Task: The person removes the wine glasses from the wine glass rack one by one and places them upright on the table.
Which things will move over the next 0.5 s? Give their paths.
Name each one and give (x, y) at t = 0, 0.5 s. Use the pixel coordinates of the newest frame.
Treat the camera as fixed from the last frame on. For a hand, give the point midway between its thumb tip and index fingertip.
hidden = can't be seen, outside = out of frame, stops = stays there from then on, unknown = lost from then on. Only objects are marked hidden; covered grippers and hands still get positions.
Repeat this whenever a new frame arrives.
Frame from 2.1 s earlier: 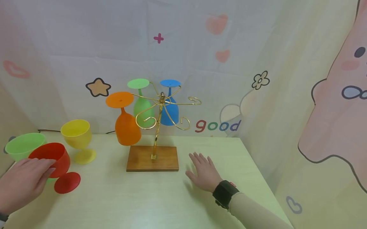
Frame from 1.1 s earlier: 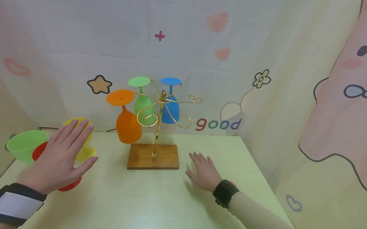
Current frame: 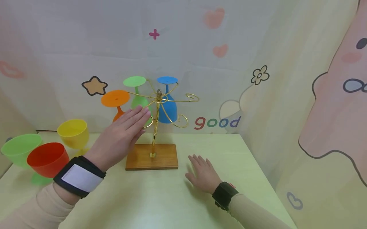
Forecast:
right hand: (190, 162) (201, 148)

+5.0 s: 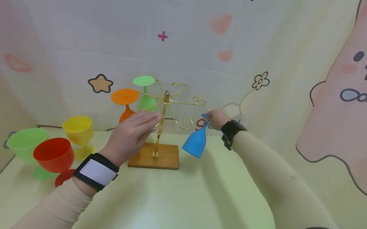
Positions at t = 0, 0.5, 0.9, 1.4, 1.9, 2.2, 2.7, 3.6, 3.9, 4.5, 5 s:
blue plastic wine glass: (197, 139) (187, 160) (193, 160) (191, 162) (184, 165) (179, 165) (176, 166) (143, 165) (113, 164) (91, 162) (91, 162)
left hand: (163, 124) (162, 124) (162, 123) (163, 124) (178, 156) (181, 169) (177, 172) (146, 171) (120, 167) (102, 165) (100, 163)
right hand: (208, 118) (205, 143) (193, 156) (188, 160) (183, 164) (180, 166) (177, 169) (190, 154) (193, 155) unknown

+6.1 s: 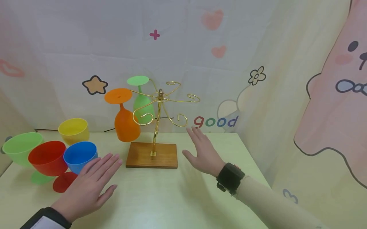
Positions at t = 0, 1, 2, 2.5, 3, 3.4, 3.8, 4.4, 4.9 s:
orange plastic wine glass: (125, 120) (125, 120) (125, 120) (126, 119) (127, 120) (130, 118) (135, 118) (132, 120) (134, 122)
left hand: (128, 171) (129, 175) (131, 104) (130, 104) (129, 100) (131, 94) (140, 97) (142, 101) (145, 108)
right hand: (188, 138) (175, 117) stops

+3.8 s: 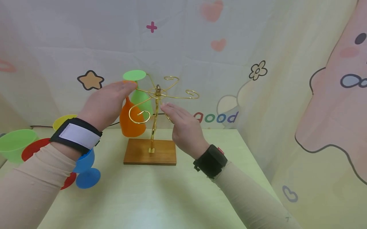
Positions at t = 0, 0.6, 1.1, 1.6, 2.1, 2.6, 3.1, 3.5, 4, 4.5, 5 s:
orange plastic wine glass: (131, 114) (128, 117) (130, 119) (124, 123) (120, 140) (134, 164) (152, 180) (153, 169) (153, 163) (154, 164) (159, 159)
left hand: (136, 93) (139, 97) (142, 104) (132, 109) (123, 117) (133, 134) (137, 150) (144, 164) (144, 166) (145, 167) (146, 162)
right hand: (174, 113) (174, 113) (174, 112) (174, 113) (174, 112) (187, 122) (182, 142) (175, 150) (164, 160) (162, 165) (170, 160)

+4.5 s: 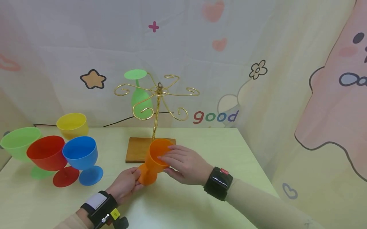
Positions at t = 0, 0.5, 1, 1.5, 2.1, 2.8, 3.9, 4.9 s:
orange plastic wine glass: (157, 160) (163, 155) (204, 137) (231, 136) (235, 139) (239, 135) stops
left hand: (147, 165) (148, 161) (146, 158) (144, 159) unknown
right hand: (165, 162) (172, 157) (205, 137) (228, 134) (233, 134) (217, 123) (175, 116) (180, 115)

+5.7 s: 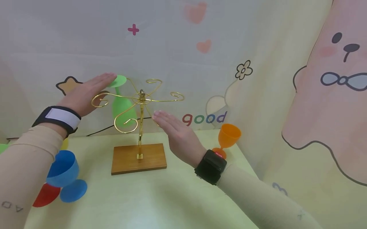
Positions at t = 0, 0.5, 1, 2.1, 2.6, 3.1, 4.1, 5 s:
green plastic wine glass: (122, 107) (124, 109) (125, 109) (121, 115) (110, 117) (120, 137) (139, 177) (145, 169)
left hand: (119, 90) (117, 90) (122, 84) (119, 93) (109, 93) unknown
right hand: (166, 123) (165, 122) (165, 122) (165, 123) (164, 123) (164, 123) (176, 142) (163, 160)

